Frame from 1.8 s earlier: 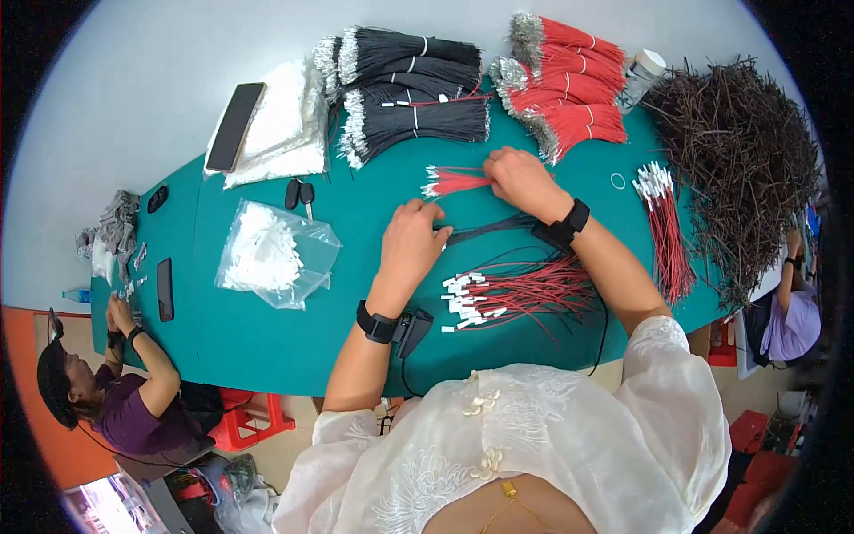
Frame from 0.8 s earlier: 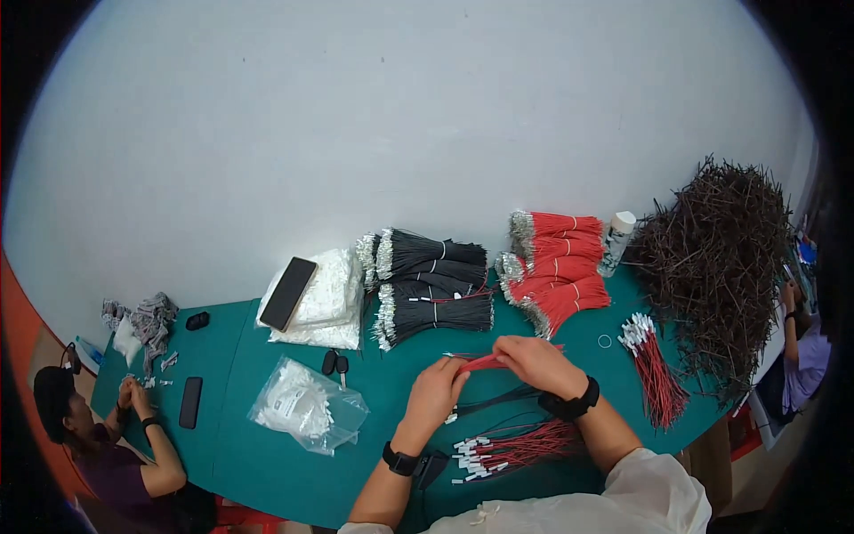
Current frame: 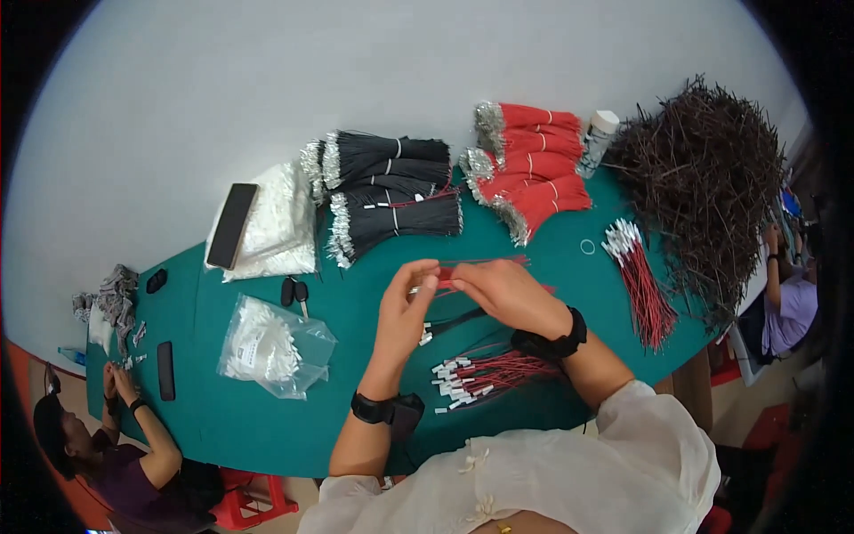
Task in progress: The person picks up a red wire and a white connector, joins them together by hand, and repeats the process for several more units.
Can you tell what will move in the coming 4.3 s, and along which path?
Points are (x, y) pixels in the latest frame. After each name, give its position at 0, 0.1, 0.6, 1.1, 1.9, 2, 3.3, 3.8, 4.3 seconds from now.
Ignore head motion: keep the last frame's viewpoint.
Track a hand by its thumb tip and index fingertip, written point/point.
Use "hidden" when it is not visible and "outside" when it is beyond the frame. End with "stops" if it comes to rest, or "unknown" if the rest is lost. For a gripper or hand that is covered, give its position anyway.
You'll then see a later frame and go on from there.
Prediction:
small bunch of red wires: (456, 278) (457, 282) (452, 272) (478, 272) (486, 271) (486, 271) (488, 285) (494, 278) (490, 287)
left hand: (436, 275)/(442, 266) (428, 271)/(439, 262) (436, 281)/(434, 279) (440, 287)/(440, 284) (405, 317)/(406, 309) (406, 317)/(407, 309) (437, 297)/(436, 294) (426, 287)/(430, 283) (429, 290)/(432, 284)

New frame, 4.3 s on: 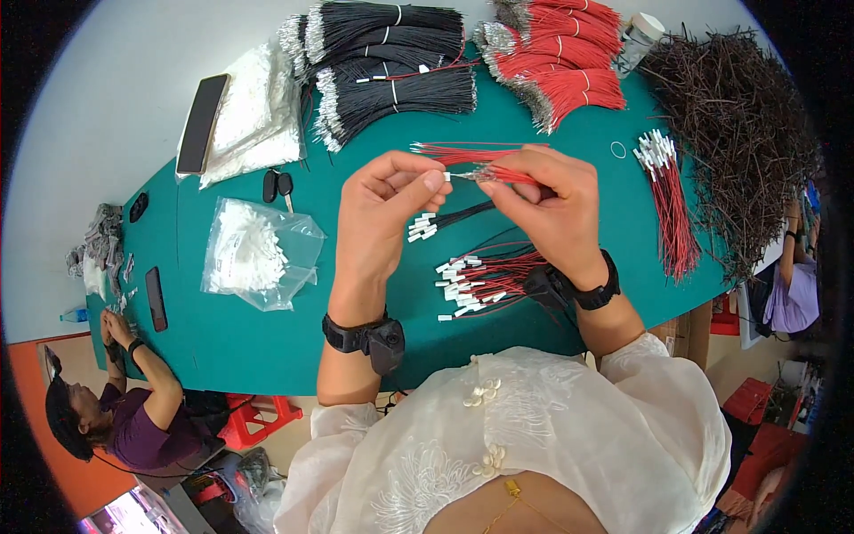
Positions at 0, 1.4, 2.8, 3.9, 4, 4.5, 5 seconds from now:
left hand: (434, 174)/(437, 167) (450, 182)/(453, 176) (428, 217)/(426, 205) (442, 193)/(443, 191) (442, 195)/(443, 195) (444, 198)/(447, 198) (442, 184)/(445, 193)
right hand: (488, 185)/(491, 167) (495, 194)/(489, 178) (505, 182)/(501, 185) (483, 202)/(483, 194) (482, 202)/(482, 193) (481, 194)/(486, 181) (484, 188)/(491, 182)

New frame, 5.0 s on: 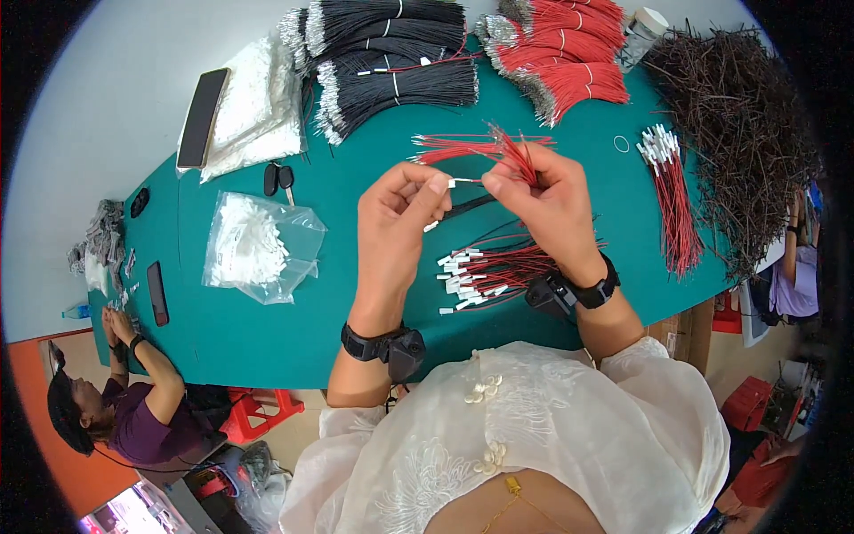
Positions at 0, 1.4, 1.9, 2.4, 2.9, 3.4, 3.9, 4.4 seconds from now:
small bunch of red wires: (520, 162) (523, 168) (519, 173) (512, 179) (562, 146) (509, 170) (505, 180) (518, 180)
black wire with white connector: (466, 183) (471, 189) (469, 192) (471, 196) (489, 251) hidden hidden hidden
left hand: (443, 176)/(446, 185) (446, 183)/(452, 188) (448, 188)/(451, 190) (454, 191)/(456, 193) (461, 254)/(458, 248) (429, 197)/(428, 192) (435, 192)/(437, 189) (445, 199)/(447, 193)
right hand: (486, 180)/(493, 174) (489, 187)/(496, 187) (481, 191)/(490, 191) (478, 193)/(483, 195) (554, 153)/(561, 160) (492, 179)/(496, 183) (479, 198)/(482, 192) (481, 198)/(484, 189)

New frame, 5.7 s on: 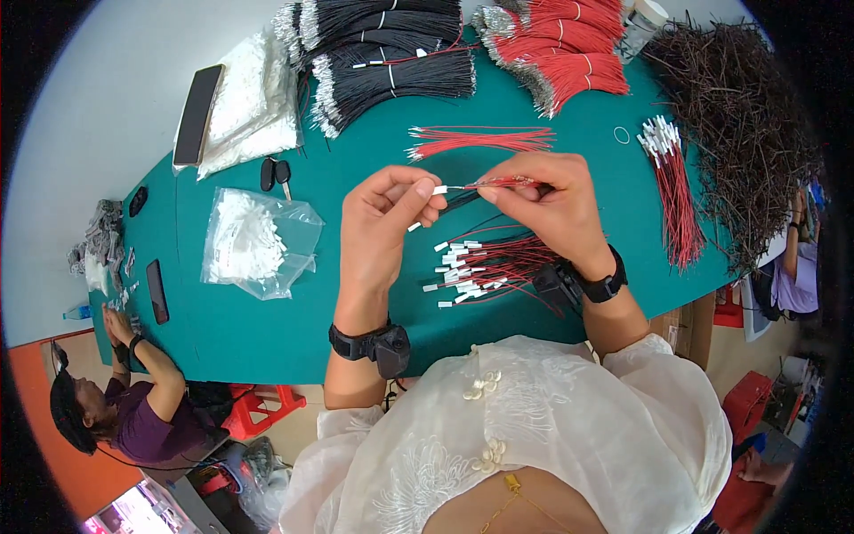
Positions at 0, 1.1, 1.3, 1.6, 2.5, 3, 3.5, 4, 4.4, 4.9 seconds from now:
small bunch of red wires: (523, 183) (512, 187) (510, 185) (512, 182) (549, 184) (563, 161) (490, 185) (488, 194) (491, 193) (501, 181)
left hand: (426, 181)/(433, 179) (445, 190)/(445, 184) (445, 189)/(447, 183) (444, 189)/(446, 184) (416, 206)/(417, 202) (437, 219)/(434, 215) (427, 198)/(424, 190) (424, 204)/(427, 198) (434, 207)/(439, 201) (429, 205)/(433, 194)
right hand: (488, 192)/(489, 182) (476, 198)/(480, 191) (478, 197)/(480, 188) (479, 198)/(477, 187) (538, 190)/(554, 202) (554, 162)/(567, 174) (480, 194)/(479, 195) (468, 207)/(463, 199) (461, 205)/(464, 196) (475, 198)/(482, 197)

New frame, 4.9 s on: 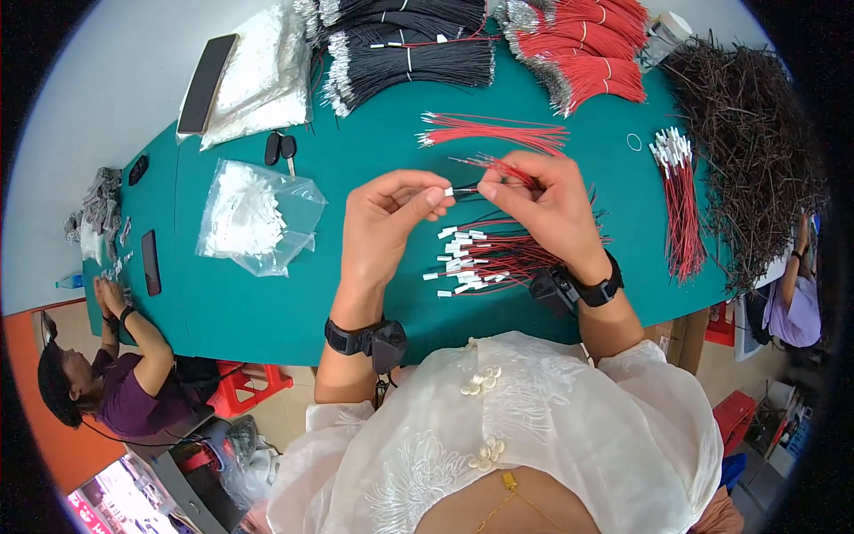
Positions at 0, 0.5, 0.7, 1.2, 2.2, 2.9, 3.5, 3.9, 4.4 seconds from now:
small bunch of red wires: (514, 174) (515, 172) (518, 171) (515, 174) (500, 180) (551, 158) (531, 169) stops
left hand: (438, 191)/(443, 181) (441, 192)/(444, 183) (441, 191)/(447, 183) (443, 191)/(449, 184) (452, 191)/(454, 186) (419, 204)/(418, 194) (446, 185)/(446, 177) (449, 184)/(448, 181) (456, 191)/(455, 193)
right hand: (486, 188)/(493, 188) (487, 187)/(493, 187) (488, 187)/(495, 187) (482, 189)/(492, 188) (483, 188)/(486, 188) (542, 156)/(550, 164) (496, 179)/(497, 171) (499, 185)/(496, 178) (492, 186)/(493, 180)

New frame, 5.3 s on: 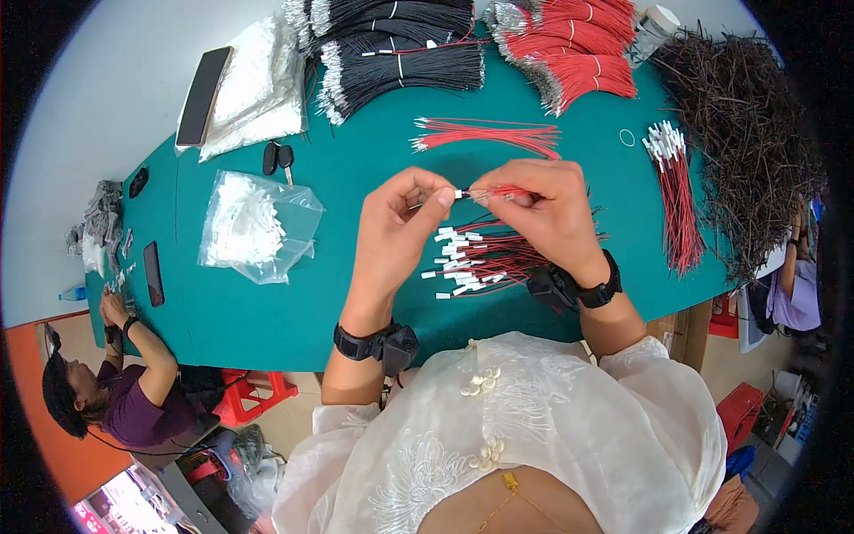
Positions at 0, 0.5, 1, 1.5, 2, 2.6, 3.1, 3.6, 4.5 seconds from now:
small bunch of red wires: (516, 195) (531, 185) (527, 190) (524, 189) (513, 192) (588, 163) (526, 168) (513, 177) (516, 180)
black wire with white connector: (467, 194) (464, 190) (466, 192) (468, 194) (469, 200) (483, 225) hidden hidden hidden
left hand: (452, 190)/(451, 196) (444, 192)/(444, 195) (447, 192)/(446, 195) (449, 195)/(450, 195) (453, 201)/(454, 201) (446, 226)/(445, 221) (425, 191)/(423, 182) (448, 198)/(447, 189) (449, 191)/(448, 187)
right hand: (488, 197)/(483, 188) (491, 192)/(492, 186) (492, 194)/(490, 186) (488, 196)/(490, 188) (477, 199)/(483, 197) (572, 165)/(580, 177) (516, 166)/(522, 171) (494, 184)/(500, 184) (481, 193)/(489, 195)

